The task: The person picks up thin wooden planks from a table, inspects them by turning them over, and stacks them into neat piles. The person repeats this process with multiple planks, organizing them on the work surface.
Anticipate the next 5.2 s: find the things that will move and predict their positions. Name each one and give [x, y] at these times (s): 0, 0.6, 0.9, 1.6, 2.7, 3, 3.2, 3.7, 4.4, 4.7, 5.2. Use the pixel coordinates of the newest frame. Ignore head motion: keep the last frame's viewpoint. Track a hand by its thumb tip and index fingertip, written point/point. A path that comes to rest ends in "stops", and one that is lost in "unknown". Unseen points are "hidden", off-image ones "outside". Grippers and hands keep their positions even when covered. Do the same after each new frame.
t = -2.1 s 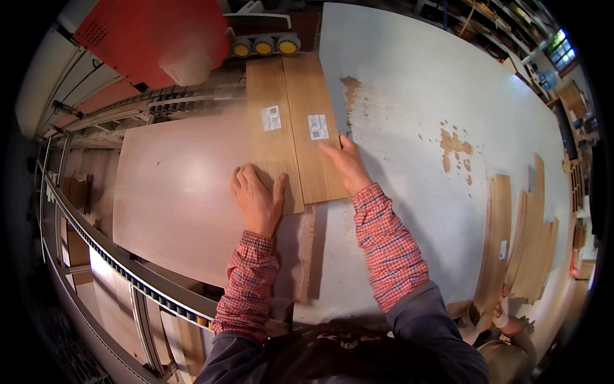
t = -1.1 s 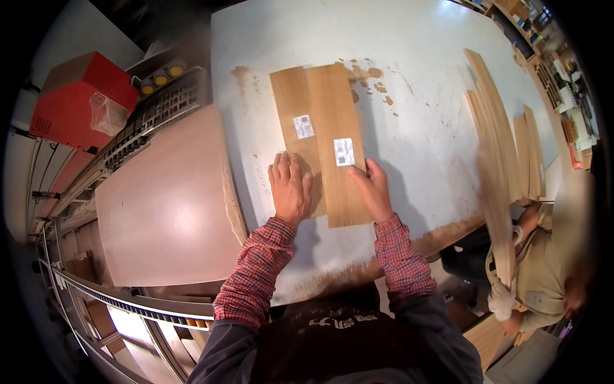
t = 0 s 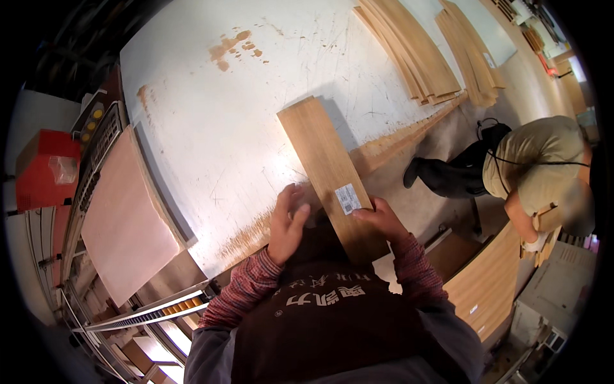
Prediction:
wooden plank with white label: [328, 171] [319, 170] [327, 209] [382, 214] [369, 211] [358, 196] [374, 205] [383, 222] [433, 122] [452, 62] [410, 54]
wooden plank with white label: hidden [282, 184] hidden hidden hidden [328, 200] [359, 214] hidden hidden hidden hidden
left hand: [306, 206]/[296, 185] [328, 181]/[343, 208] [335, 213]/[348, 257] [389, 213]/[391, 249] [381, 199]/[384, 244] [377, 197]/[382, 231] [394, 217]/[385, 233] [448, 217]/[410, 206] [483, 126]/[446, 106] [455, 33]/[449, 20] [396, 26]/[382, 24]
right hand: [353, 213]/[352, 205] [315, 263]/[326, 236] [398, 201]/[419, 161] [427, 152]/[415, 147] [438, 147]/[411, 141] [453, 167]/[438, 146] [475, 219]/[458, 197] [442, 245]/[431, 231] [481, 177]/[471, 160] [483, 120]/[476, 107] [453, 104]/[438, 117]

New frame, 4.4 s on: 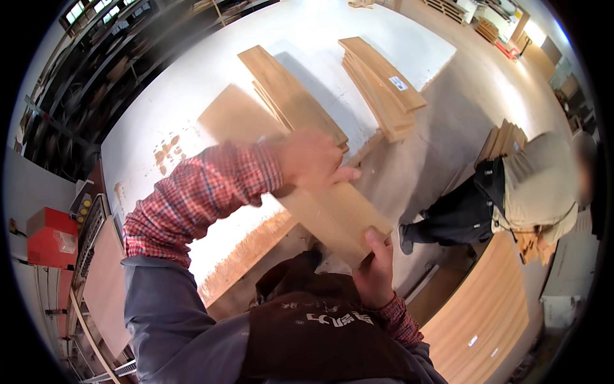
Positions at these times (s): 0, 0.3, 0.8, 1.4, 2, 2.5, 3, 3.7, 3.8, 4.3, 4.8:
wooden plank with white label: [302, 190] [318, 118] [296, 121] [279, 130] [317, 110] stops
stack of wooden planks: [383, 86] [383, 86] [383, 86] [383, 86] [383, 86] [371, 90] [402, 114] [418, 180] [424, 214] [434, 313] [434, 362]
left hand: [357, 174]/[312, 170] [309, 85]/[309, 71] [276, 100]/[274, 100] [267, 111]/[268, 116] [388, 77]/[363, 84] [381, 108]/[379, 114] [411, 137]/[395, 143] [399, 253]/[376, 214] [394, 282]/[377, 240] [366, 315]/[388, 280] [389, 365]/[426, 327]
right hand: [373, 230]/[364, 213] [369, 163]/[365, 150] [338, 159]/[331, 176] [367, 184]/[370, 189] [409, 78]/[411, 84] [380, 105]/[373, 102] [424, 121]/[407, 127] [427, 208]/[417, 191] [425, 253]/[419, 224] [433, 334]/[441, 300] [416, 383]/[430, 356]

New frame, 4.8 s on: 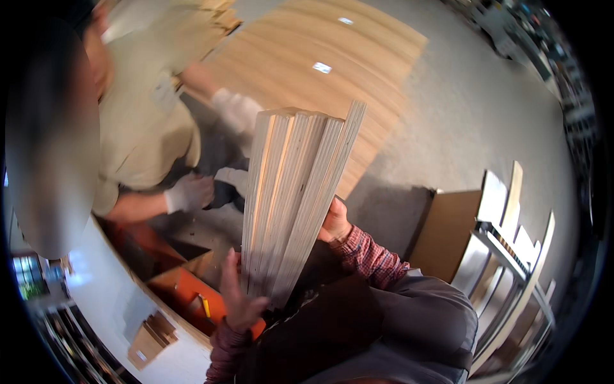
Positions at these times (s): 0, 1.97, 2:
stack of wooden planks: [293, 197] [436, 138] [438, 139]
left hand: [271, 300]/[232, 252] [418, 136]/[406, 128] [419, 133]/[407, 127]
right hand: [335, 202]/[296, 191] [446, 138]/[423, 133] [448, 137]/[425, 131]

